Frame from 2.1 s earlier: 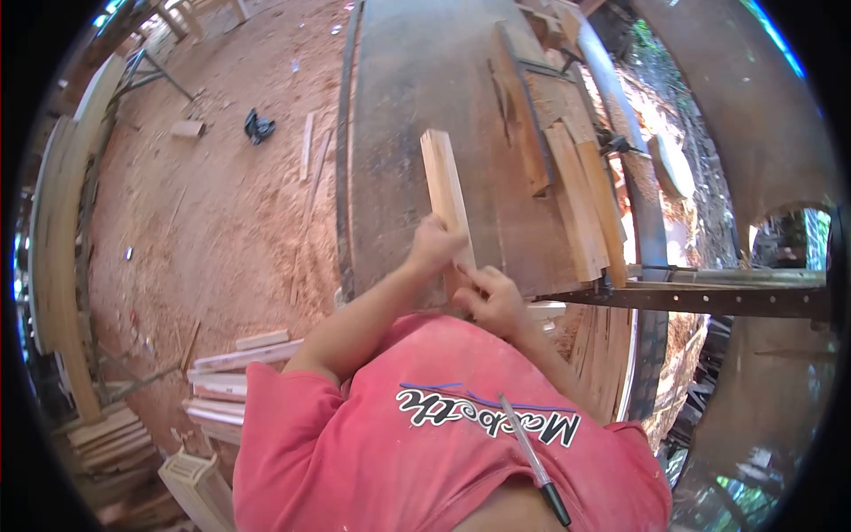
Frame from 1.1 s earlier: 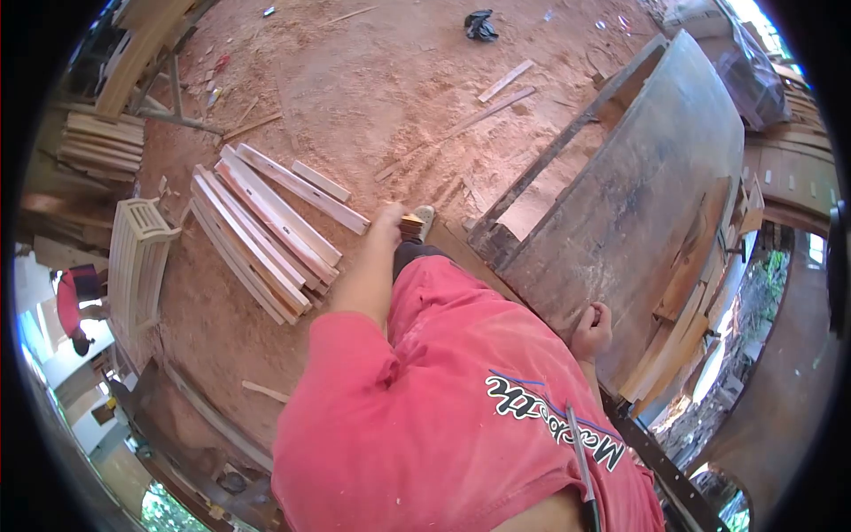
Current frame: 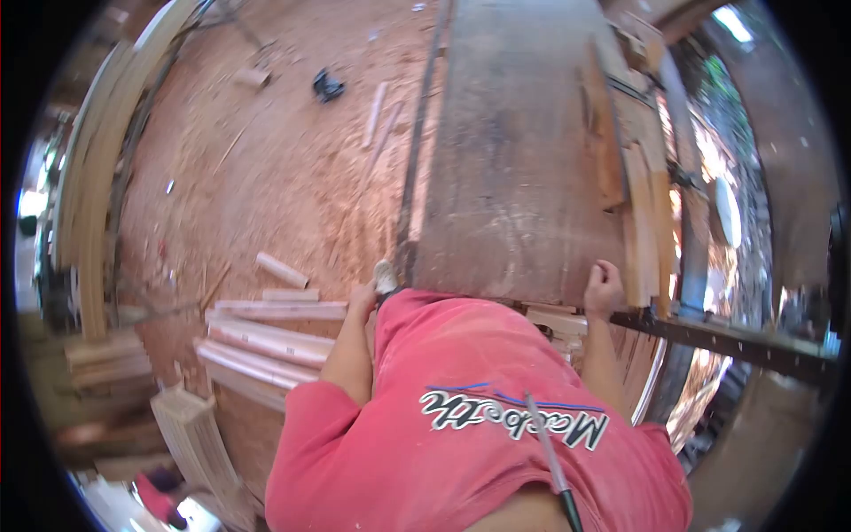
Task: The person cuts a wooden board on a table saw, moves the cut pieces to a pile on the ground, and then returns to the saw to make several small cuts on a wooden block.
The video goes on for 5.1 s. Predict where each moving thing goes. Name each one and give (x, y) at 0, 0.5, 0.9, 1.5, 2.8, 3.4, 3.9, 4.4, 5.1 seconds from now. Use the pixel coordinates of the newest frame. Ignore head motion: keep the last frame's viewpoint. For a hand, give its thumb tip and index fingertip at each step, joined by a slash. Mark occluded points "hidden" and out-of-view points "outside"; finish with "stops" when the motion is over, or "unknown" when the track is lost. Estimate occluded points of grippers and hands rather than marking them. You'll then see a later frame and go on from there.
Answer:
short pale wooden block: (661, 237) (661, 237) (661, 237) (662, 231) (581, 220) (591, 224) stops
long curved wooden slat: hidden hidden hidden (686, 194) (686, 194) (686, 194) (686, 194) (661, 191) (667, 184)
left hand: (377, 281)/(379, 292) (168, 529)/(262, 506) unknown
right hand: (599, 265)/(601, 261) (597, 266)/(598, 263) (597, 268)/(598, 265) (659, 274)/(669, 270) (621, 273)/(629, 265) (578, 290)/(604, 272) (610, 284)/(627, 269) (666, 248)/(664, 251) (620, 252)/(652, 245)

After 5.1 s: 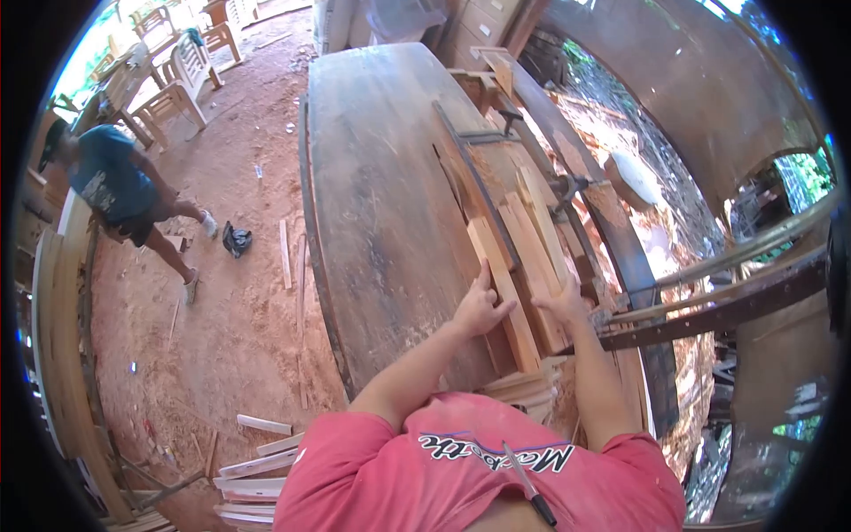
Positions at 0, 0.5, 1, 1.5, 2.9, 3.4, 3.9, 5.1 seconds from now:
short pale wooden block: (504, 293) (505, 294) (499, 281) (494, 267) (504, 229) (499, 186) (491, 157) (491, 317)
long curved wooden slat: (544, 229) (538, 248) stops
left hand: (512, 304)/(492, 304) (507, 296)/(490, 301) (505, 279)/(496, 293) (499, 272)/(494, 279) (492, 231)/(491, 240) (487, 204)/(493, 214) (486, 191)/(492, 202) (501, 352)/(502, 343)
right hand: (536, 302)/(566, 274) (540, 320)/(562, 296) (516, 352)/(524, 317) (511, 338)/(520, 304) (534, 260)/(539, 239) (523, 159)/(529, 159) (505, 110)/(517, 120) (538, 387)/(541, 360)

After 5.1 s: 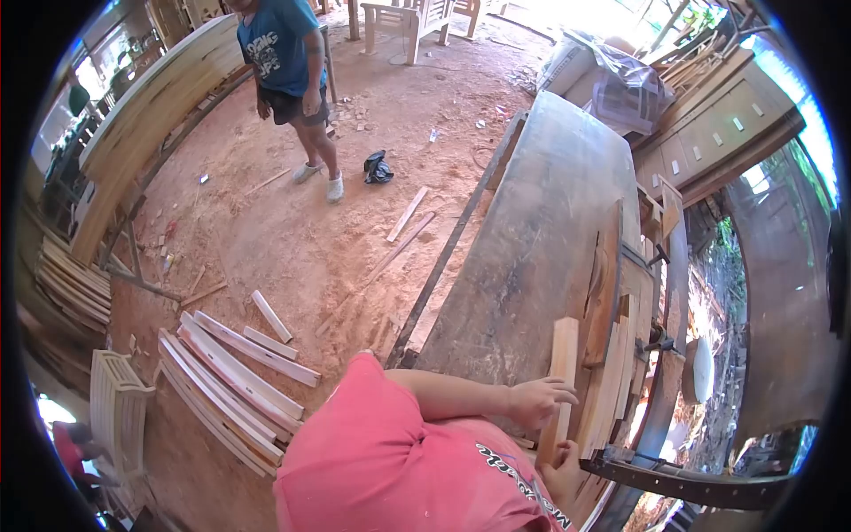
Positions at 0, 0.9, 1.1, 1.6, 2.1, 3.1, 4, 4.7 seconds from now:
short pale wooden block: (560, 386) (552, 368) (548, 374) (547, 364) (550, 363) (552, 364) hidden (550, 363)
left hand: (550, 416)/(555, 410) (566, 361)/(556, 370) (557, 366)/(543, 370) (458, 316)/(453, 331) (376, 410)/(365, 407) (389, 389)/(372, 391) (386, 407)/(379, 405) (353, 434)/(355, 427)
right hand: (546, 464)/(564, 445) (527, 439)/(536, 431) (529, 440)/(538, 433) (539, 418)/(548, 415) stops

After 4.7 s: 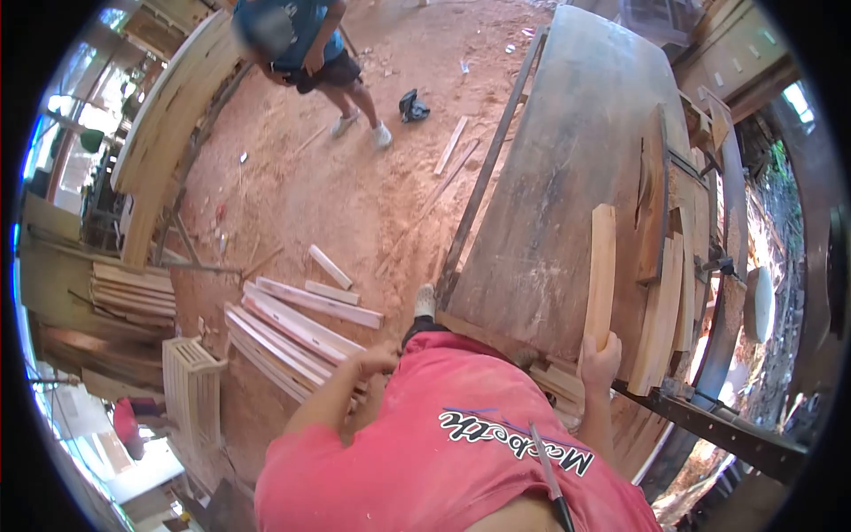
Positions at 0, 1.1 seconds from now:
left hand: (404, 366)/(408, 360) (250, 264)/(286, 249)

